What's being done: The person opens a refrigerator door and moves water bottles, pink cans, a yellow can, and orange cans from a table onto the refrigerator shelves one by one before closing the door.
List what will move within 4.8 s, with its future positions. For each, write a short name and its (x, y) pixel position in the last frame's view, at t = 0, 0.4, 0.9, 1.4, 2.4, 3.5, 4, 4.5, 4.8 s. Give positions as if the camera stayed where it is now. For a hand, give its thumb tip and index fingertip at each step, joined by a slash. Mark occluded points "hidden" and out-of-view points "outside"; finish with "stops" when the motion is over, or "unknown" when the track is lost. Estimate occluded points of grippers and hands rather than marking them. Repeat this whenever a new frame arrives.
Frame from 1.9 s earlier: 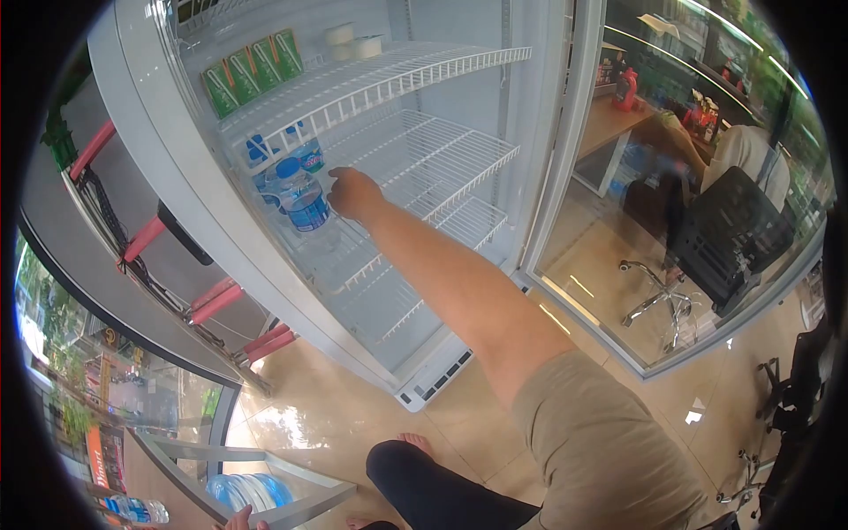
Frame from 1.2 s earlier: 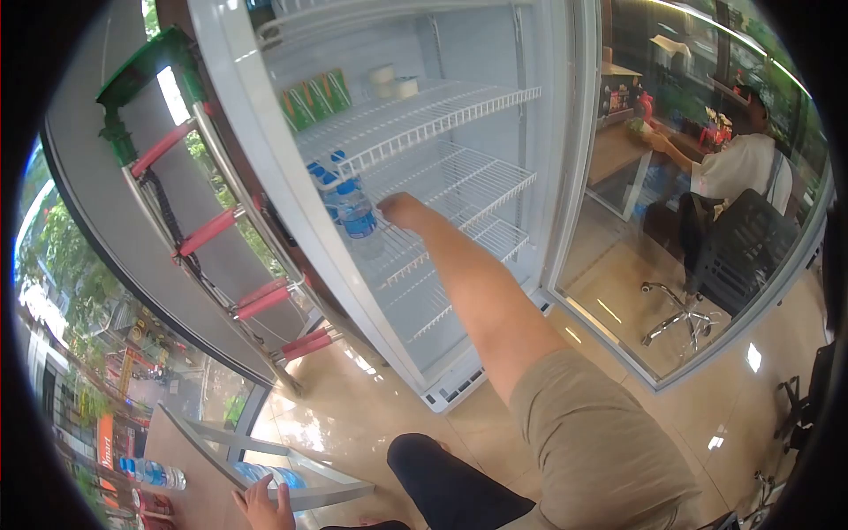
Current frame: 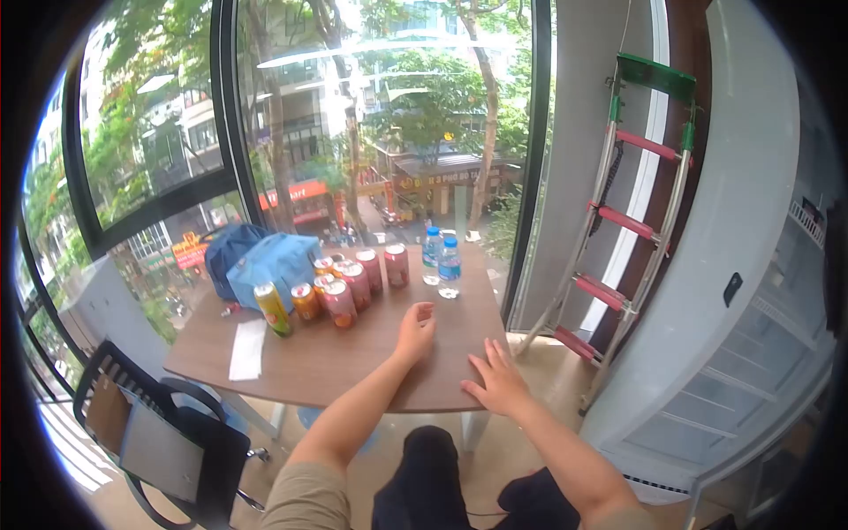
small water bottle with blue cap: (449, 268) (449, 266) (452, 270) (485, 295) (586, 367) (738, 326) (731, 314) (726, 307) (726, 307)
left hand: (436, 321)/(433, 306) (454, 283)/(432, 269) (458, 290)/(439, 277) (481, 318)/(473, 301) (527, 392)/(517, 360) (529, 377)/(517, 380) (534, 377)/(523, 371) stops
right hand: (466, 381)/(474, 355) (461, 339)/(475, 318) (461, 326)/(474, 309) (472, 312)/(498, 293) (570, 385)/(585, 360) (720, 337)/(733, 335) (719, 339)/(734, 330) (715, 340)/(724, 326) (716, 340)/(722, 324)

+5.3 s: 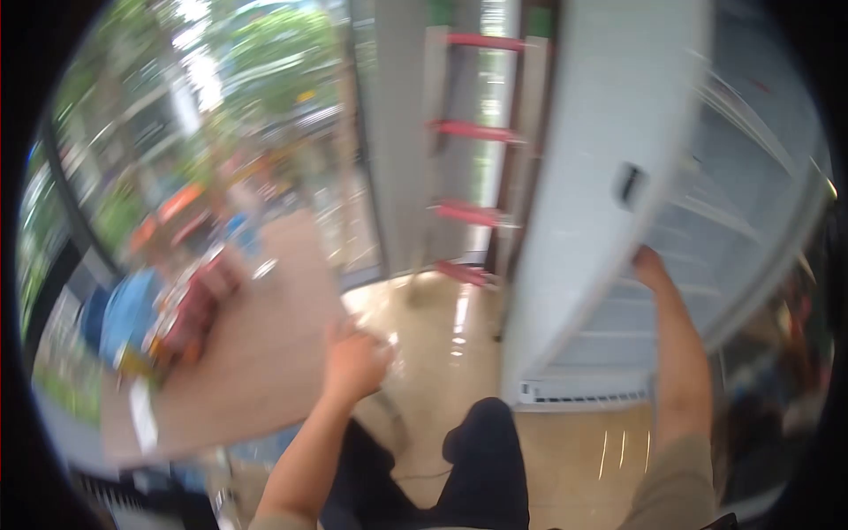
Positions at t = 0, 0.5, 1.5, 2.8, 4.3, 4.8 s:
small water bottle with blue cap: (249, 245) (249, 245) (249, 245) (255, 262) (690, 295) (663, 239)
left hand: (393, 349)/(381, 348) (386, 345)/(380, 338) (245, 318)/(231, 305) (276, 275)/(257, 270) (381, 345)/(376, 337) (374, 343)/(373, 338)
right hand: (630, 258)/(630, 250) (467, 364)/(464, 356) (271, 308)/(285, 280) (282, 296)/(288, 278) (667, 289)/(678, 288) (643, 247)/(660, 252)

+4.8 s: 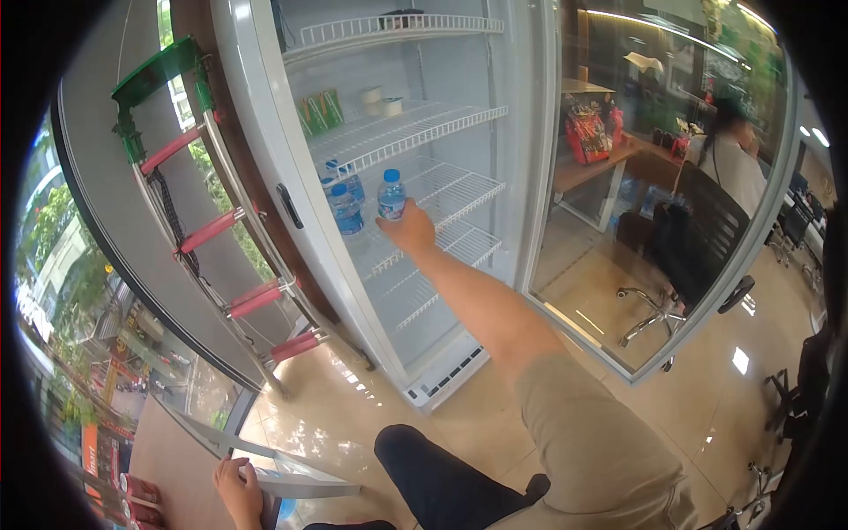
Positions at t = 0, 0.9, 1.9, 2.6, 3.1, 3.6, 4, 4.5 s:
small water bottle with blue cap: (391, 200) (365, 200) hidden hidden hidden hidden (362, 196) (362, 196)
pink drink can: outside outside outside outside outside outside (399, 476) (445, 310)
left hand: (248, 469)/(246, 466) (248, 468)/(246, 465) (264, 499)/(257, 491) unknown
right hand: (379, 222)/(401, 210) (370, 228)/(382, 212) (356, 445)/(343, 417) outside/(215, 520) outside/(225, 520) outside (374, 494)/(378, 446) (436, 288)/(443, 268)

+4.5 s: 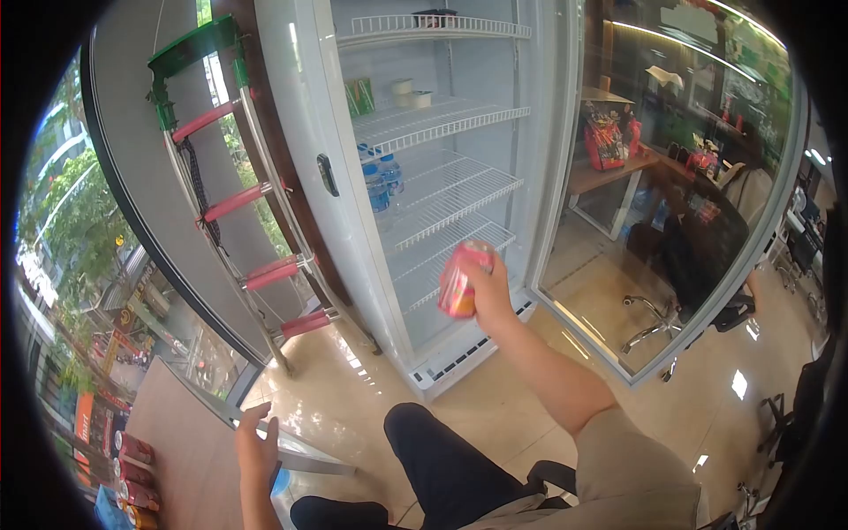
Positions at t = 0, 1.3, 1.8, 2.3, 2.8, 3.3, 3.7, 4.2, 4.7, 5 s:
pink drink can: (464, 280) (416, 181) (407, 175) (405, 172) stops
left hand: (279, 425)/(270, 407) (257, 416)/(252, 407) (251, 414)/(235, 399) (254, 414)/(239, 399) (263, 419)/(256, 408) (275, 466)/(268, 454) (208, 495)/(197, 487) (151, 454)/(122, 446) (134, 432)/(119, 437) (144, 435)/(127, 433)
right hand: (457, 261)/(464, 245) (405, 183)/(429, 163) (404, 190)/(409, 185) (412, 202)/(404, 190) (418, 222)/(430, 223) (371, 418)/(344, 382) (255, 507)/(228, 483) (206, 475)/(193, 444) (199, 465)/(190, 436) (200, 468)/(188, 434)

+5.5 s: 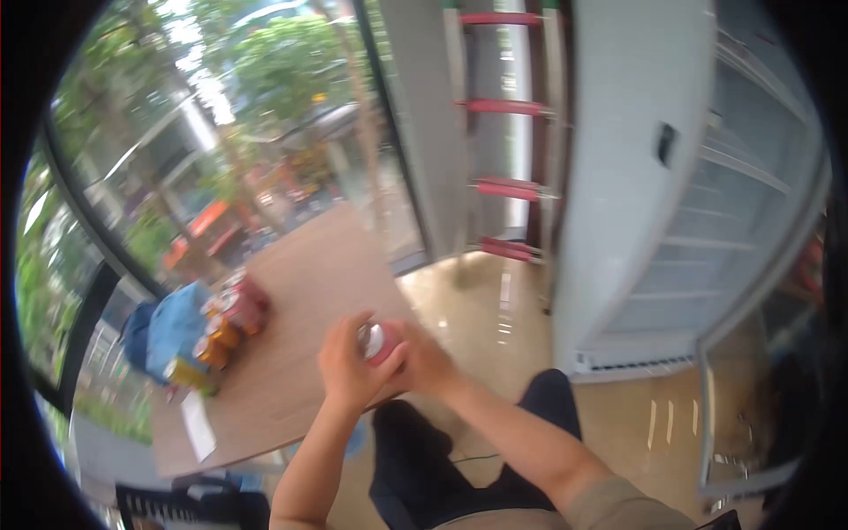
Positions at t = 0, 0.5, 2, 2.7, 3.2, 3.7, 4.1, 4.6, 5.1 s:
pink drink can: (382, 344) (528, 404) (696, 194) (684, 187) stops
left hand: (402, 346)/(368, 316) (549, 402)/(541, 378) (476, 328)/(475, 303) (476, 326)/(475, 303) (481, 321)/(476, 298) (473, 310)/(473, 305) (332, 340)/(333, 321) (246, 308)/(211, 302) (257, 309)/(221, 304)
right hand: (379, 366)/(385, 324) (508, 434)/(536, 379) (683, 198)/(697, 198) (682, 199)/(693, 195) (692, 210)/(693, 211) (560, 340)/(557, 330) (387, 383)/(382, 358) (353, 365)/(353, 328) (353, 365)/(355, 327)

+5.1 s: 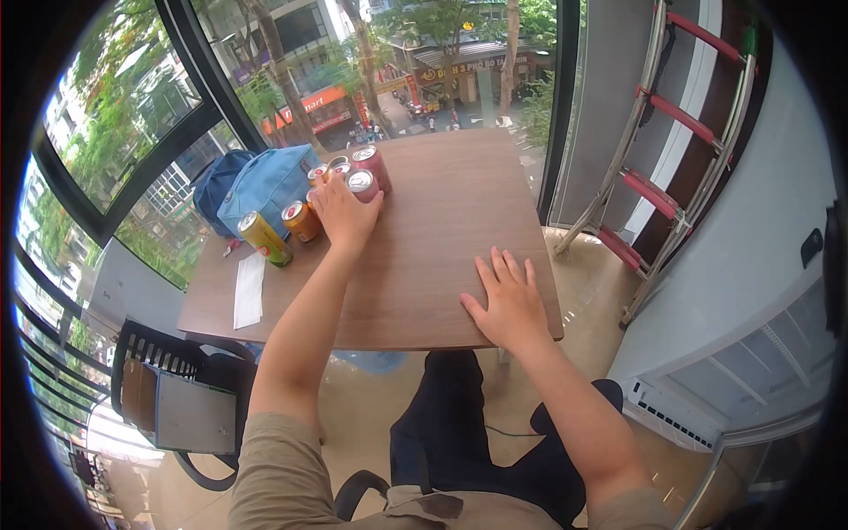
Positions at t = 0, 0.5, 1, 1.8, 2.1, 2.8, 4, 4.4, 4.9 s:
pink drink can: (364, 193) (463, 276) (524, 291) (775, 383) (811, 329) (799, 310) (799, 301) stops
left hand: (376, 195)/(337, 175) (474, 286)/(444, 242) (540, 290)/(519, 254) (586, 286)/(584, 279) (595, 299)/(594, 294) (593, 298)/(586, 297) (594, 301)/(591, 299) (596, 304)/(592, 302) (595, 304)/(596, 294)
right hand: (467, 296)/(485, 257) (466, 313)/(493, 255) (497, 308)/(532, 268) (773, 379)/(785, 378) (811, 319)/(816, 329) (791, 302)/(802, 312) (791, 311)/(796, 317) (790, 320)/(792, 321) (665, 355)/(672, 350)

